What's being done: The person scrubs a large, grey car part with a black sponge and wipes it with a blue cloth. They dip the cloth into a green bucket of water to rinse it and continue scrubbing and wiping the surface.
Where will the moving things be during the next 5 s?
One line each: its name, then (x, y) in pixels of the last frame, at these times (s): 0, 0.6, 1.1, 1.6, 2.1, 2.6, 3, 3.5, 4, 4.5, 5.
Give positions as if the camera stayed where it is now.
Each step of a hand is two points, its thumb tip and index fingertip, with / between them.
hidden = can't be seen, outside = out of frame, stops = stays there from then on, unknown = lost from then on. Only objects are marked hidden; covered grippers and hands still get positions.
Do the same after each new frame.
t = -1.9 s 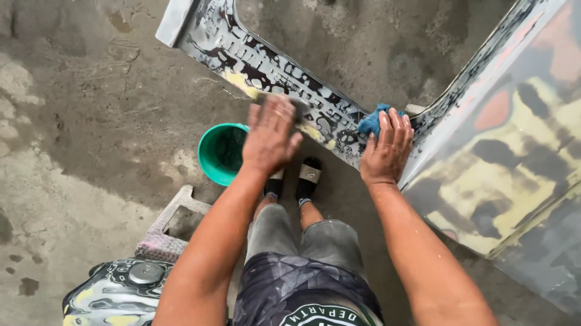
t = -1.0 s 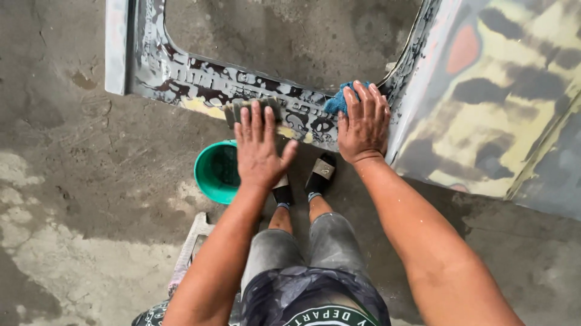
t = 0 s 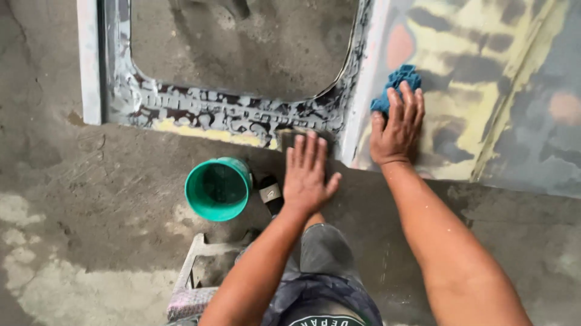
black sanding sponge: (302, 142) (326, 149) (367, 95) (384, 22) outside outside (375, 46) (389, 7) outside outside (380, 37)
blue cloth: (397, 89) (398, 90) (400, 64) outside stops
left hand: (336, 170)/(314, 135) (325, 166)/(330, 141) (371, 107)/(364, 87) (389, 43)/(379, 20) outside (390, 20)/outside (381, 71)/(378, 40) (395, 36)/(388, 4) outside (398, 10)/outside (388, 64)/(378, 35)
right hand: (377, 113)/(392, 90) (379, 117)/(393, 92) (399, 94)/(399, 65) (425, 18)/outside stops

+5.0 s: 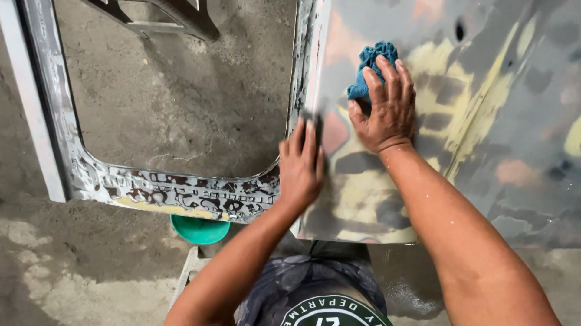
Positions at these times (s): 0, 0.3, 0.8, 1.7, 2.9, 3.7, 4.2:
black sanding sponge: (310, 125) (319, 41) (307, 149) (305, 148) (308, 133) (306, 181) (321, 128)
left hand: (320, 151)/(308, 123) (332, 74)/(320, 41) (320, 173)/(304, 147) (322, 182)/(304, 148) (334, 167)/(307, 135) (326, 222)/(304, 186) (340, 168)/(319, 132)

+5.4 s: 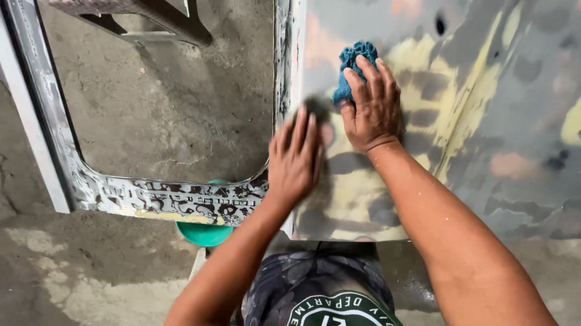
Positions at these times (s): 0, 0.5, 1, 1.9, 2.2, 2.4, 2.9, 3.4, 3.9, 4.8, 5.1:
black sanding sponge: (313, 112) (313, 39) (324, 22) (312, 167) (317, 76) (315, 101) (308, 55) (304, 194) (298, 239) (308, 159) (300, 232)
blue cloth: (355, 70) (354, 70) (355, 70) (353, 72) (354, 70) (354, 72) (354, 73) (354, 77) (345, 152) (365, 163) (366, 162)
left hand: (320, 150)/(310, 118) (325, 84)/(313, 46) (330, 59)/(317, 20) (323, 203)/(315, 170) (330, 115)/(317, 78) (330, 139)/(317, 103) (325, 100)/(312, 60) (317, 224)/(307, 194) (317, 263)/(304, 235) (333, 192)/(314, 161) (322, 260)/(306, 229)
right hand: (346, 103)/(348, 70) (348, 106)/(347, 69) (349, 105)/(348, 69) (347, 105)/(347, 71) (347, 102)/(348, 71) (347, 103)/(347, 70) (349, 105)/(347, 71) (350, 103)/(348, 74) (345, 176)/(339, 158) (353, 187)/(361, 164) (353, 187)/(362, 164)

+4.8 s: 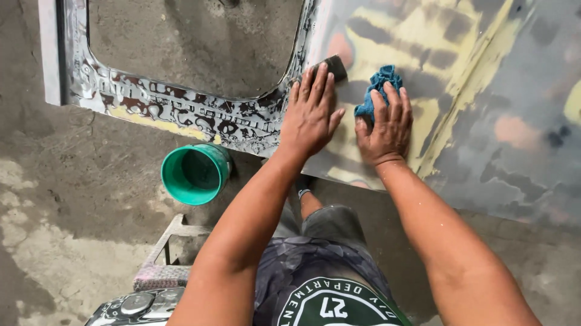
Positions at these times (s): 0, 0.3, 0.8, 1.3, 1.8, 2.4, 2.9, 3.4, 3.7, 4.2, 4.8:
black sanding sponge: (324, 72) (299, 157) (312, 135) (326, 99) (327, 80) (333, 78) (322, 107) (315, 151) (326, 82) (335, 67) (336, 73)
left hand: (342, 114)/(329, 77) (315, 190)/(305, 155) (325, 170)/(315, 135) (340, 135)/(328, 98) (343, 123)/(330, 84) (350, 121)/(338, 82) (337, 143)/(325, 107) (327, 186)/(319, 152) (341, 123)/(327, 85) (352, 112)/(340, 71) (353, 108)/(339, 71)

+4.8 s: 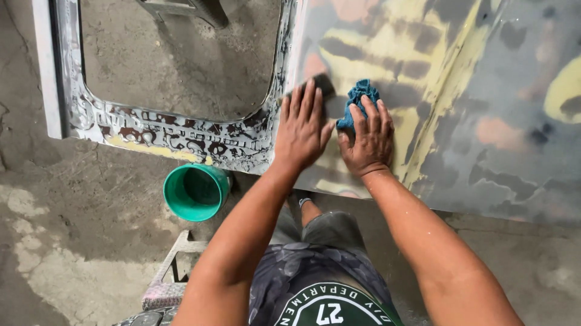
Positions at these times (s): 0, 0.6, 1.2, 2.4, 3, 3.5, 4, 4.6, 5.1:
black sanding sponge: (313, 91) (317, 80) (317, 97) (344, 118) (381, 169) (380, 167) (386, 145) (387, 158) (438, 139)
blue cloth: (359, 102) (358, 104) (361, 123) (436, 137) (436, 136) (436, 135) (438, 132) (440, 135) (494, 134)
left hand: (333, 123)/(316, 88) (333, 114)/(320, 78) (336, 133)/(322, 99) (365, 153)/(350, 120) (382, 205)/(385, 169) (375, 204)/(386, 167) (377, 182)/(388, 157) (373, 195)/(381, 178) (446, 178)/(440, 141)
right hand: (343, 134)/(352, 105) (344, 136)/(353, 105) (357, 151)/(358, 127) (413, 155)/(434, 135) (414, 154)/(435, 134) (415, 154)/(434, 135) (415, 153)/(436, 132) (417, 156)/(435, 134) (489, 163)/(486, 141)

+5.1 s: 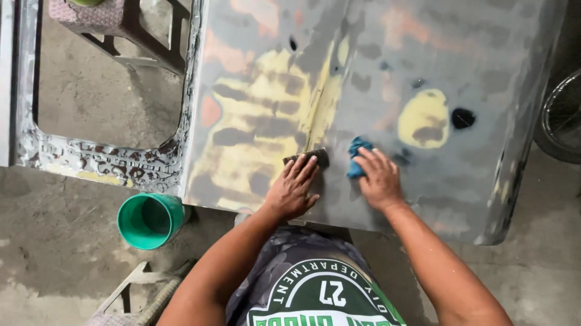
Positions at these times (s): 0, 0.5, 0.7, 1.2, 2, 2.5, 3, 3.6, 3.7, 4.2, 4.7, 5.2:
black sanding sponge: (308, 159) (285, 150) (242, 130) (271, 139) (300, 127) (316, 138) (314, 138) (296, 131) (248, 86) (244, 82) (311, 84) (323, 109)
blue cloth: (360, 156) (328, 159) (295, 156) (321, 150) (371, 144) (353, 133) stops
left hand: (316, 192)/(312, 161) (289, 180)/(279, 149) (254, 161)/(246, 133) (270, 170)/(269, 142) (301, 157)/(300, 128) (316, 173)/(319, 144) (310, 163)/(313, 136) (282, 150)/(288, 129) (266, 120)/(255, 92) (270, 114)/(250, 87) (311, 107)/(298, 78) (324, 147)/(323, 117)
right hand: (360, 180)/(353, 161) (334, 156)/(341, 150) (312, 151)/(305, 142) (306, 176)/(308, 151) (345, 157)/(361, 137) (328, 151)/(339, 127) stops

